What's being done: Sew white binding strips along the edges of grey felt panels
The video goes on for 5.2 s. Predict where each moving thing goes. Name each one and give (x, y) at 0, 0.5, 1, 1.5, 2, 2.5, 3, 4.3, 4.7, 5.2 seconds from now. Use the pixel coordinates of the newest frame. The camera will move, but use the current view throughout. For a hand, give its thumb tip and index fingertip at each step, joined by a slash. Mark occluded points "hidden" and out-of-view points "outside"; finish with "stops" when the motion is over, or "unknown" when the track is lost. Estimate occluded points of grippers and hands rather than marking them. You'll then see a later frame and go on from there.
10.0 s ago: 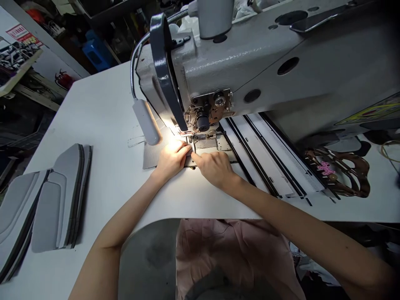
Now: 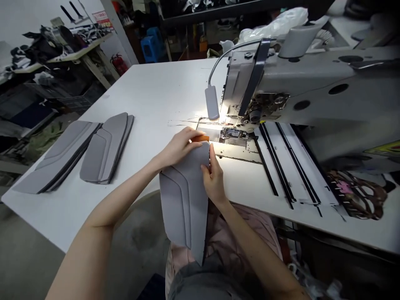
small grey felt panel: (186, 200) (186, 195) (191, 190) (195, 186) (197, 185) (196, 187) (192, 190) (192, 193) (190, 191) (192, 185)
orange fabric strip: (202, 139) (208, 171) (215, 204) (218, 204) (217, 196) (217, 202) (216, 205) (217, 208) (219, 196) (221, 181)
white binding strip with black edge: (267, 160) (267, 160) (267, 160) (267, 160) (267, 160) (267, 160) (270, 160) (241, 210) (217, 195) (213, 189)
left hand: (201, 141)/(206, 136) (209, 144)/(209, 143) (219, 137)/(215, 137) (221, 132)/(218, 133) (218, 147)/(225, 147) (220, 147)/(225, 148) (218, 147)/(224, 147) (212, 141)/(217, 139) (221, 150)/(227, 148) (222, 150)/(228, 148)
right hand: (203, 164)/(210, 143) (206, 173)/(206, 158) (213, 165)/(213, 152) (218, 160)/(218, 148) (227, 163)/(224, 159) (294, 182)/(304, 179) (284, 169)/(292, 171) (230, 166)/(221, 158) (225, 169)/(216, 161) (218, 193)/(219, 194)

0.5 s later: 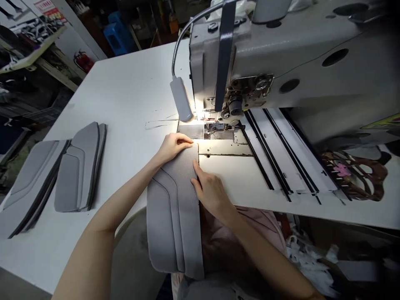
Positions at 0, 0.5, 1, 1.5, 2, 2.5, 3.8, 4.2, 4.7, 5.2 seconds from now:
small grey felt panel: (176, 208) (180, 202) (184, 196) (184, 198) (185, 198) (181, 202) (182, 204) (178, 205) (180, 198) (183, 198)
orange fabric strip: (194, 179) (208, 214) (212, 213) (209, 204) (210, 210) (209, 214) (211, 216) (211, 203) (211, 186) hidden
white binding strip with black edge: (261, 157) (261, 157) (261, 157) (261, 157) (261, 157) (260, 153) (237, 215) (208, 203) (204, 197) (208, 194)
left hand: (193, 145)/(193, 144) (202, 135)/(198, 135) (204, 129)/(202, 130) (203, 147)/(210, 145) (205, 148)/(211, 147) (202, 148)/(209, 146) (194, 142)/(200, 138) (206, 151)/(212, 147) (207, 150)/(213, 146) (209, 149)/(212, 149)
right hand: (194, 179)/(192, 161) (201, 168)/(199, 152) (205, 161)/(203, 147) (214, 164)/(211, 160) (287, 174)/(297, 168) (275, 160)/(284, 160) (217, 171)/(206, 162) (213, 172)/(203, 163) (210, 199)/(210, 201) (215, 217)/(210, 194)

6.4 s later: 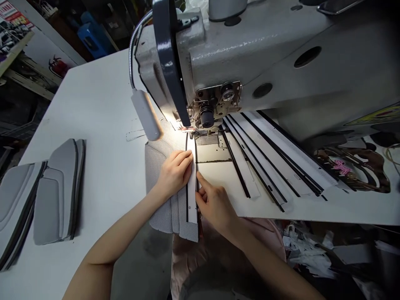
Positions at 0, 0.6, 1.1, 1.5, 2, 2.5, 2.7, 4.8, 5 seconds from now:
small grey felt panel: (159, 171) (159, 157) (161, 148) (164, 145) (166, 140) (165, 131) (165, 127) (118, 197) outside
orange fabric strip: hidden hidden hidden hidden hidden hidden hidden (142, 217) outside
white binding strip with black edge: (192, 175) (192, 164) (192, 153) (191, 144) (191, 142) (191, 136) (190, 135) (103, 185) hidden
left hand: (190, 162)/(197, 157) (191, 157)/(197, 153) (190, 153)/(196, 148) (191, 159)/(196, 155) (188, 157)/(194, 159) (185, 149)/(194, 147) (183, 145)/(192, 145) (72, 240)/(99, 223) outside
right hand: (199, 191)/(194, 172) (193, 205)/(195, 180) (193, 190)/(193, 170) (196, 179)/(195, 166) (207, 174)/(199, 180) (206, 162)/(197, 165) (205, 158)/(195, 155) (135, 194)/(127, 157) outside

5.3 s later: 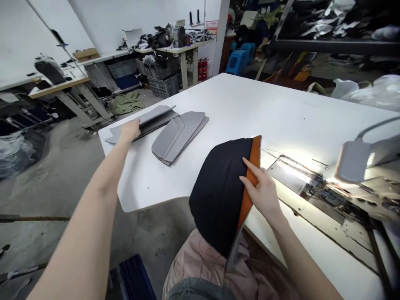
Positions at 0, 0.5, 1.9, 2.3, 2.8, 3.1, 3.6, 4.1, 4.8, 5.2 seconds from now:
small grey felt panel: (220, 192) (229, 163) (273, 166) (268, 168) (262, 171) (258, 173) (264, 173) (266, 174) (263, 175) (258, 177)
orange fabric strip: (250, 185) (287, 166) hidden hidden (288, 223) (290, 225) (308, 219) hidden hidden hidden
large grey felt panel: (143, 122) (201, 229) (204, 215) (203, 211) (198, 202) (197, 210) (196, 215) (198, 214) (199, 215) (203, 205)
white binding strip with black edge: hidden hidden hidden hidden outside (343, 247) (286, 259) (279, 250) (285, 249) (284, 235)
right hand: (242, 172)/(243, 156) (264, 190)/(262, 185) (325, 223)/(306, 223) (322, 222)/(303, 220) outside (391, 291)/(380, 260) (309, 237)/(298, 208) (294, 242)/(302, 221) (293, 249)/(297, 223) (291, 239)/(297, 217)

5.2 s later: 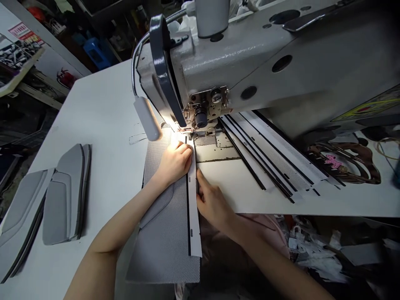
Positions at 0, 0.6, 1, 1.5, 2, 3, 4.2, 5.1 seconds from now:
large grey felt panel: (166, 212) (167, 199) (168, 189) (166, 177) (162, 166) (161, 156) (160, 148) (159, 135)
white binding strip with black edge: (193, 196) (193, 181) (191, 172) (192, 164) (192, 157) (191, 148) (190, 141) hidden
left hand: (191, 153)/(192, 157) (192, 154)/(192, 158) (191, 148)/(191, 150) (192, 151)/(192, 154) (192, 154)/(193, 156) (191, 163)/(194, 165) (183, 150)/(192, 149) (186, 142)/(189, 142)
right hand: (198, 193)/(196, 170) (197, 193)/(195, 169) (197, 201)/(198, 173) (196, 193)/(196, 169) (194, 185)/(202, 154) (195, 166)/(201, 141) (203, 163)/(195, 161) (197, 158)/(190, 151)

